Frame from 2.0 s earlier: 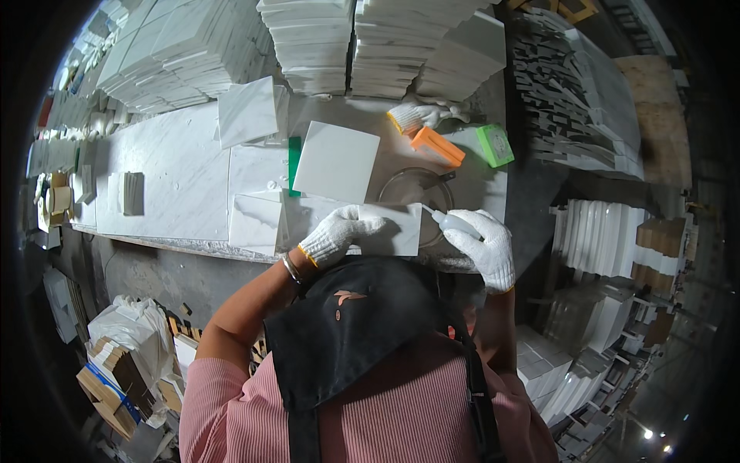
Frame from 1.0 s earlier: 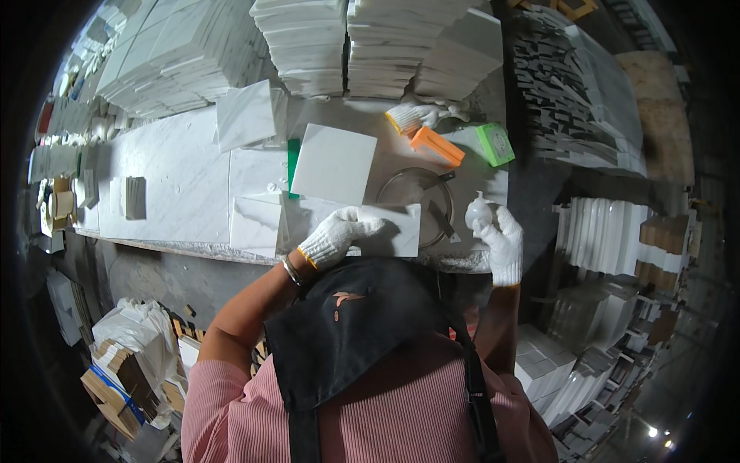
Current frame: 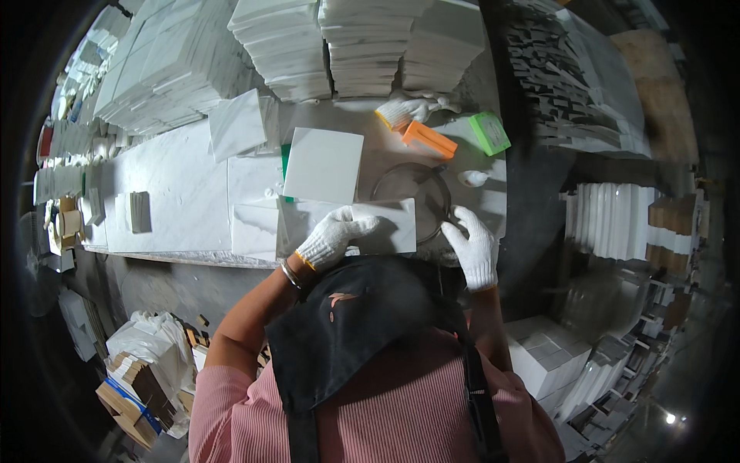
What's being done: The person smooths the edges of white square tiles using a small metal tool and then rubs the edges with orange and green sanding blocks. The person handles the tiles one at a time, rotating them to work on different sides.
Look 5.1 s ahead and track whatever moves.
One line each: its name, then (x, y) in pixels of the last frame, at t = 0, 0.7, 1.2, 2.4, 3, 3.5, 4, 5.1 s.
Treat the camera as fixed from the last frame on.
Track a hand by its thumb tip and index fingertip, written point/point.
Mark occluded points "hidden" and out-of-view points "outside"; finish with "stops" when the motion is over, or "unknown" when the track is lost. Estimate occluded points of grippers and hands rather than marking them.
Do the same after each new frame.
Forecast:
white square marble tile: (385, 226) (384, 226) (387, 227) (330, 164) (339, 169) stops
small flat metal blade: (436, 210) (437, 213) (442, 213) (379, 163) (368, 168) (356, 168) (336, 188) (361, 172)
left hand: (374, 221)/(386, 225) (376, 223)/(380, 216) (385, 223)/(386, 215) (334, 191)/(314, 121) (345, 213)/(322, 149) stops
right hand: (446, 224)/(456, 209) (449, 223)/(447, 212) (454, 224)/(455, 212) (410, 176)/(402, 157) (402, 188)/(392, 165) (387, 187)/(379, 164) (372, 202)/(359, 180) (390, 188)/(379, 167)

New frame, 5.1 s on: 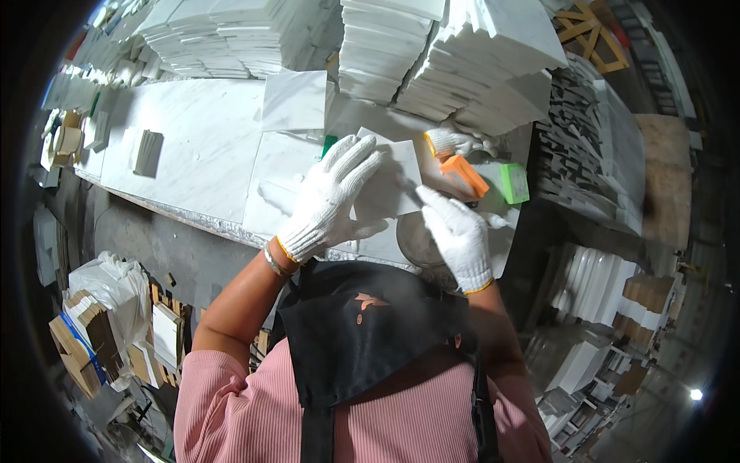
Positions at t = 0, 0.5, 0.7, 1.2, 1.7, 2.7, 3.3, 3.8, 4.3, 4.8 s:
white square marble tile: (385, 181) (384, 179) (385, 180) (394, 169) (393, 160) (386, 168) stops
small flat metal blade: (412, 191) (404, 202) (442, 186) (419, 196) (406, 183) (372, 149) (368, 163) (382, 173) (384, 166) (396, 182)
left hand: (375, 222)/(376, 154) (375, 226)/(377, 154) (382, 222)/(389, 139) (401, 207)/(401, 127) (397, 197)/(379, 94) (385, 170)/(383, 136) (396, 166)/(385, 141) (389, 162)/(381, 137) (390, 163)/(381, 135) (385, 168)/(380, 143)
right hand: (426, 212)/(422, 189) (423, 222)/(422, 196) (450, 212)/(451, 190) (430, 212)/(429, 204) (409, 218)/(417, 203) (417, 163)/(402, 137) (417, 177)/(397, 154) (429, 190)/(411, 168) (432, 188)/(420, 163) (440, 206)/(421, 178)

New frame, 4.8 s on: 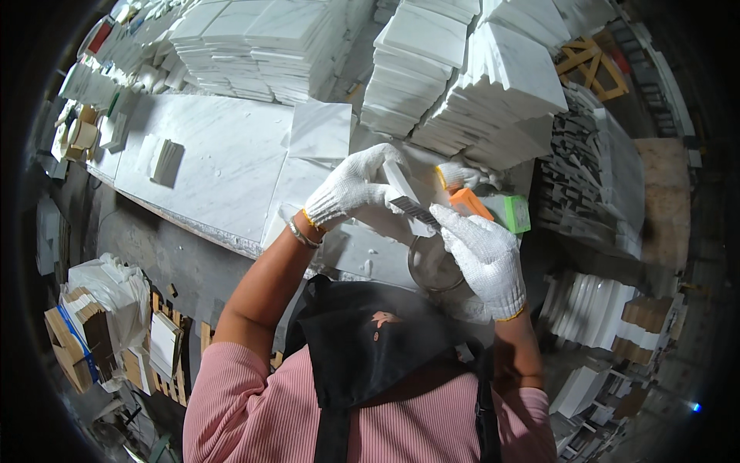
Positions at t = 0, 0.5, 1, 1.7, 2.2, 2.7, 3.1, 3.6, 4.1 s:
white square marble tile: (405, 201) (405, 203) (406, 202) (404, 203) (401, 201) (398, 197) (399, 202) (408, 219) (402, 203)
small flat metal blade: (415, 212) (423, 205) (435, 206) (435, 206) (423, 196) (402, 197) (468, 220) hidden hidden
left hand: (406, 198)/(400, 175) (411, 203)/(400, 172) (408, 207)/(398, 172) (404, 208)/(395, 172) (404, 206)/(395, 171) (406, 206)/(399, 169) (403, 163)/(410, 153) (401, 183)/(420, 191) (390, 207)/(391, 187)
right hand: (453, 235)/(438, 209) (445, 238)/(443, 210) (452, 238)/(452, 210) (442, 244)/(449, 215) (434, 235)/(439, 205) (422, 228)/(424, 198) (492, 239)/(491, 229) (436, 253)/(422, 228) (427, 225)/(428, 213)

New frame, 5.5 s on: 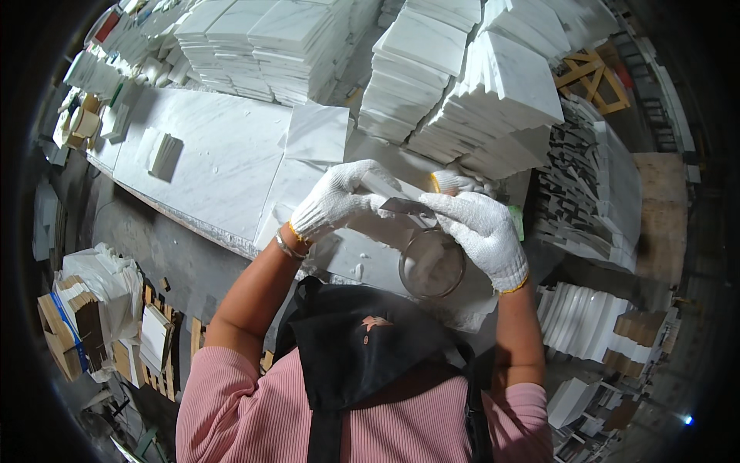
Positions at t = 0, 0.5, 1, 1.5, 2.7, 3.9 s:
small flat metal blade: (407, 207) (415, 196) (417, 193) (413, 189) (450, 205) (418, 211)
left hand: (391, 209)/(393, 191) (393, 216)/(389, 190) (394, 215)/(393, 193) (392, 218)/(392, 194) (396, 208)/(397, 182) (382, 252)/(389, 179)
right hand: (443, 219)/(430, 196) (436, 221)/(429, 195) (435, 223)/(434, 195) (429, 222)/(431, 195) (462, 237)/(465, 208) (436, 232)/(433, 213)

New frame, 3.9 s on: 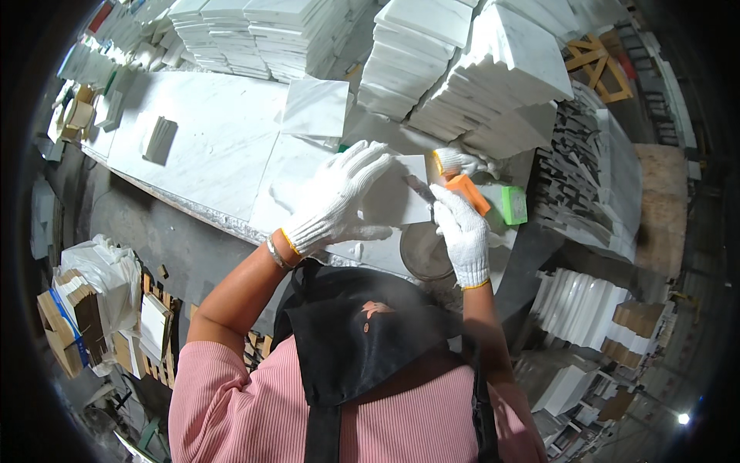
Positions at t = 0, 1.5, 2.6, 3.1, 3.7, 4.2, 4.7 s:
white square marble tile: (394, 190) (394, 189) (394, 189) (394, 189) (385, 192) (428, 231) (416, 245)
small flat metal blade: (420, 189) (358, 229) (398, 252) (453, 260) (452, 271) stops
left hand: (382, 231)/(390, 155) (358, 248)/(348, 213) (389, 260)/(385, 255) (332, 224)/(330, 212) (386, 225)/(407, 154) (412, 284)/(425, 200) (380, 255)/(418, 229)
right hand: (438, 211)/(435, 191) (373, 254)/(370, 214) (404, 282)/(405, 244) (451, 275)/(459, 248) (464, 258)/(482, 233) (436, 267)/(478, 182) (453, 219)/(451, 177)

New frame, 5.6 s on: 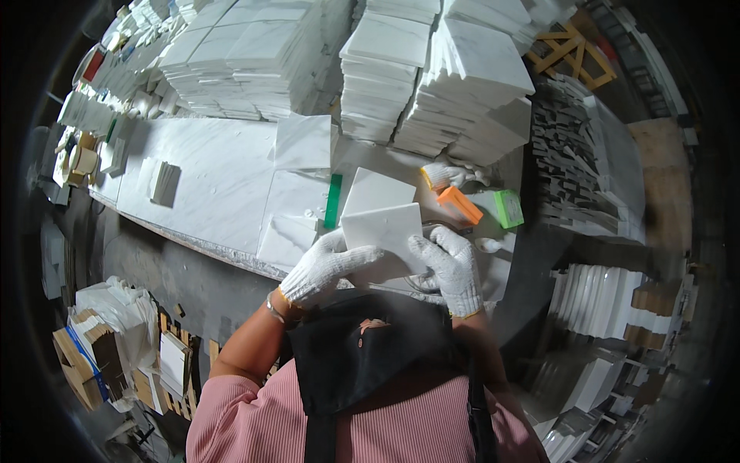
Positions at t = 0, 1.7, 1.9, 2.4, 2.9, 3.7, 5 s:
white square marble tile: (383, 241) (385, 219) (392, 222) (393, 218) (394, 219) (394, 218) (387, 230)
green sanding block: (508, 208) (461, 227) (457, 227) (440, 233) (438, 220) stops
left hand: (374, 251)/(376, 242) (395, 261)/(395, 194) (389, 256)/(412, 199) (385, 257)/(386, 184) (388, 254)/(389, 186) (387, 257)/(390, 186) (384, 262)/(399, 200)
right hand: (415, 240)/(424, 255) (475, 228)/(469, 205) (468, 226)/(463, 203) (448, 231)/(447, 203) (434, 222)/(445, 195) (430, 219)/(443, 189) (430, 221)/(446, 200)

